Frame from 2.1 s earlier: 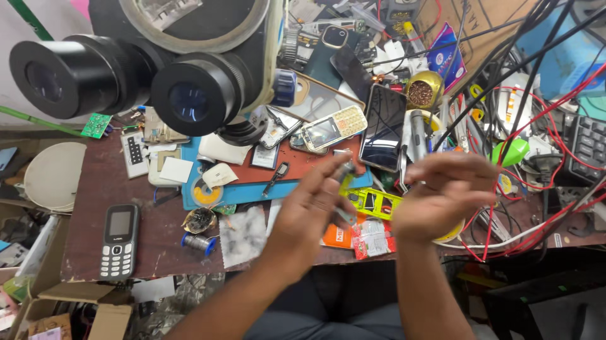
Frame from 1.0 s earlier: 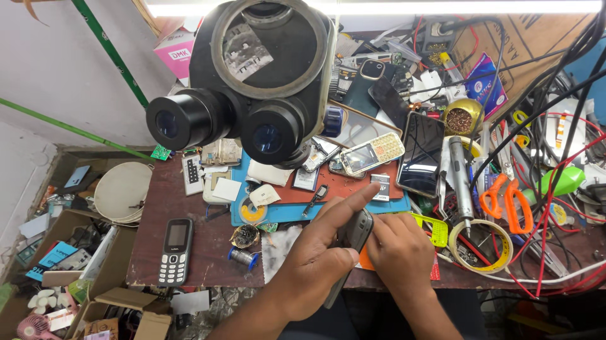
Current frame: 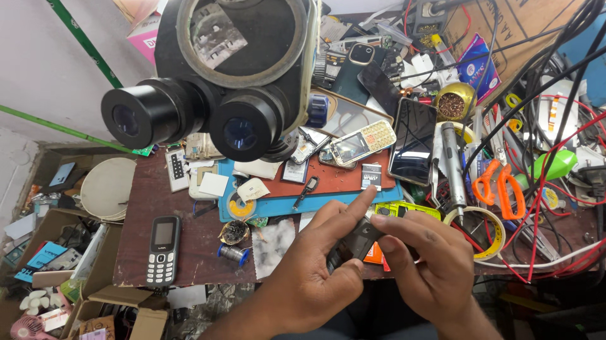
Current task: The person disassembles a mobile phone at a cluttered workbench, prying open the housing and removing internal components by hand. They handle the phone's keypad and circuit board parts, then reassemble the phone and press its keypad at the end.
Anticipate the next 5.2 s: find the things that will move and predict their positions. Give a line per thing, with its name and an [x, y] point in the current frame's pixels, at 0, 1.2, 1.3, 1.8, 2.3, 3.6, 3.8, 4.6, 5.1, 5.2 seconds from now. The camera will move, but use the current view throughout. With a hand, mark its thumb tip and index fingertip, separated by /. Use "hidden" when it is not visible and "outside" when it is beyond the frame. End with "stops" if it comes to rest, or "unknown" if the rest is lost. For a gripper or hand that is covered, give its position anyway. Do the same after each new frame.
dark grey keypad phone: [354, 244] [358, 255] [358, 257] [357, 254] [362, 257] [327, 273] [320, 249] [374, 246] [385, 254] [375, 254]
flat metal pry tool: hidden hidden hidden hidden hidden [418, 278] [383, 302] [466, 281] [480, 287] [460, 292]
left hand: [352, 271]/[371, 191] [358, 281]/[384, 199] [356, 286]/[380, 203] [354, 285]/[382, 200] [359, 284]/[386, 204] [321, 212]/[333, 227] [277, 189]/[304, 200] [357, 256]/[356, 227] [356, 266]/[377, 238] [348, 271]/[388, 224]
right hand: [382, 238]/[377, 219] [388, 267]/[389, 248] [397, 258]/[399, 239] [384, 266]/[379, 242] [405, 235]/[409, 222] [406, 294]/[418, 264] [334, 312]/[371, 285] [408, 251]/[428, 228] [428, 247]/[438, 242] [414, 254]/[417, 242]

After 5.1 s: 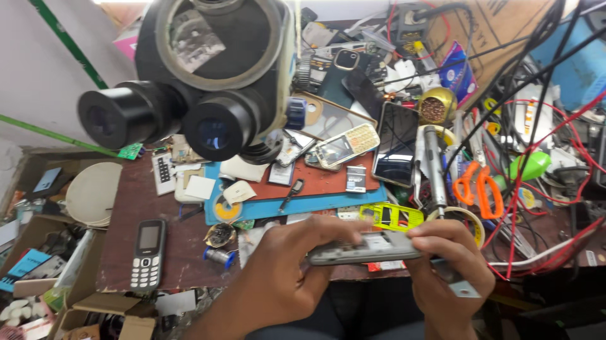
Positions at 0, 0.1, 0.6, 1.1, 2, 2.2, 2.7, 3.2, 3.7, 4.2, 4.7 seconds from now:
dark grey keypad phone: [365, 251] [356, 251] [345, 223] [346, 234] [349, 251] [350, 257] [353, 260] [353, 258] [354, 255] [362, 248] [366, 249]
flat metal pry tool: [454, 280] [437, 286] [395, 242] [386, 251] [381, 265] [383, 274] [390, 286] [390, 277] [389, 272] [404, 265] [419, 259]
left hand: [336, 263]/[355, 234] [330, 268]/[366, 221] [345, 243]/[363, 194] [354, 248]/[370, 204] [355, 267]/[371, 223] [359, 273]/[370, 225] [360, 277]/[370, 227] [358, 274]/[368, 226] [355, 268]/[365, 226] [363, 256]/[367, 227] [367, 256]/[369, 230]
right hand: [407, 244]/[416, 239] [394, 251]/[396, 239] [363, 228]/[406, 198] [363, 239]/[414, 230] [357, 250]/[410, 259] [342, 262]/[412, 261] [342, 270]/[410, 276] [338, 275]/[414, 265] [341, 270]/[409, 255] [343, 269]/[408, 245] [348, 270]/[415, 245]

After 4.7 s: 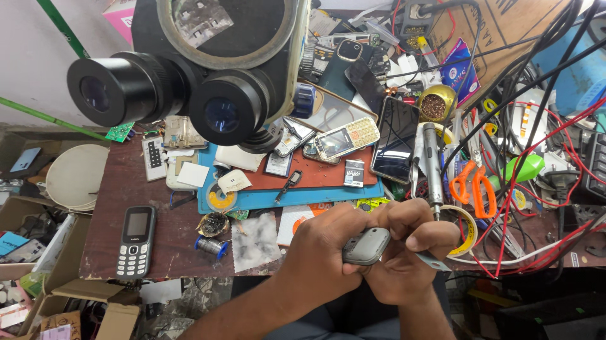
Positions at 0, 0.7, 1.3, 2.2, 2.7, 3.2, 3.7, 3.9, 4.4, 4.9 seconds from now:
dark grey keypad phone: [365, 246] [347, 209] [320, 215] [309, 253] [310, 256] [308, 265] [309, 261] [308, 255] [297, 233] [308, 222]
flat metal pry tool: [429, 259] [417, 199] [375, 211] [323, 225] [323, 225] [323, 225] [323, 225] [323, 225] [323, 225] hidden
left hand: [365, 253]/[368, 227] [370, 226]/[364, 206] [340, 213]/[332, 194] [268, 269]/[284, 239] [278, 266]/[290, 235] [286, 285]/[292, 246] [293, 251]/[293, 243] [292, 238]/[296, 230] [306, 241]/[280, 229] [322, 225]/[298, 215]
right hand: [346, 267]/[416, 243] [385, 228]/[421, 183] [337, 224]/[339, 216] [313, 270]/[308, 227] [316, 272]/[311, 231] [317, 282]/[313, 241] [323, 279]/[314, 245] [322, 272]/[311, 239] [352, 219]/[340, 201] [320, 245]/[320, 232]

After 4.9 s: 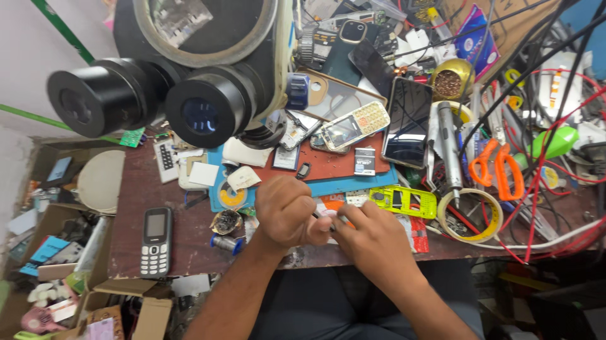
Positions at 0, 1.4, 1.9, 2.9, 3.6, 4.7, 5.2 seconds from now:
dark grey keypad phone: [317, 215] [309, 203] [326, 211] [336, 214] [333, 212] [343, 216] [347, 222]
left hand: [332, 218]/[308, 208] [275, 188]/[293, 193] [317, 203]/[316, 199] [326, 211]/[321, 202] [325, 205]/[322, 204] [343, 211]/[337, 208] [349, 218]/[340, 215]
right hand: [335, 236]/[334, 223] [322, 222]/[326, 219] [344, 206]/[342, 199] [334, 217]/[342, 209] [337, 218]/[340, 209] [346, 225]/[351, 229] [352, 235]/[356, 230]

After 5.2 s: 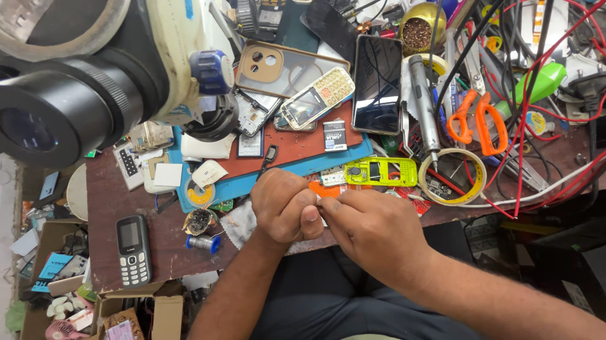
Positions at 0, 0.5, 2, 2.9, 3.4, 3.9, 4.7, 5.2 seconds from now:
dark grey keypad phone: [318, 203] [322, 205] [295, 195] [321, 180] [311, 192] [312, 188] [310, 197] [303, 198]
left hand: [314, 200]/[310, 197] [316, 201]/[313, 198] [268, 177]/[284, 180] [339, 200]/[308, 159] [329, 216]/[305, 172] [318, 206]/[308, 168] [310, 209]/[316, 175] [321, 210]/[303, 169]
right hand: [326, 216]/[330, 210] [332, 223]/[336, 219] [320, 208]/[317, 180] [341, 197]/[343, 172] [334, 199]/[325, 173] [329, 192]/[327, 166] [349, 185]/[348, 175] [351, 207]/[352, 194]

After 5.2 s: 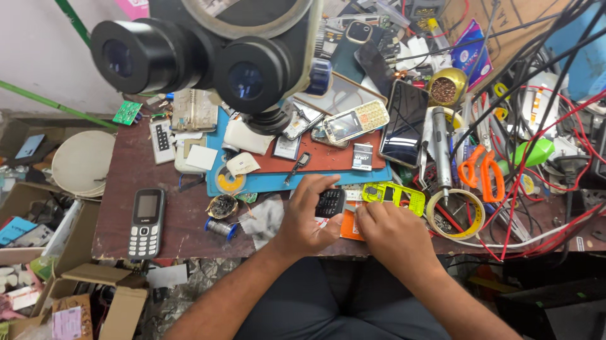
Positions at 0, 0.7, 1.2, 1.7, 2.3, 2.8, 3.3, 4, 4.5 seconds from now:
dark grey keypad phone: [328, 203] [336, 209] [344, 214] [345, 217] [343, 219] [347, 233] [347, 229] [343, 208] [334, 205]
flat metal pry tool: hidden [377, 235] [382, 245] [367, 229] [375, 207] [372, 230] [364, 230] [374, 260] [379, 246]
left hand: [341, 217]/[335, 177] [351, 221]/[341, 196] [354, 226]/[342, 215] [356, 230]/[340, 225] [353, 235]/[351, 202] [355, 245]/[356, 220] [352, 245]/[352, 221] [356, 224]/[315, 156] [349, 225]/[310, 156]
right hand: [361, 223]/[364, 212] [371, 219]/[362, 215] [364, 223]/[358, 223] [360, 226]/[361, 229] [373, 210]/[364, 210] [361, 232]/[352, 227] [359, 233]/[359, 219] [371, 234]/[378, 227] [362, 233]/[371, 214]

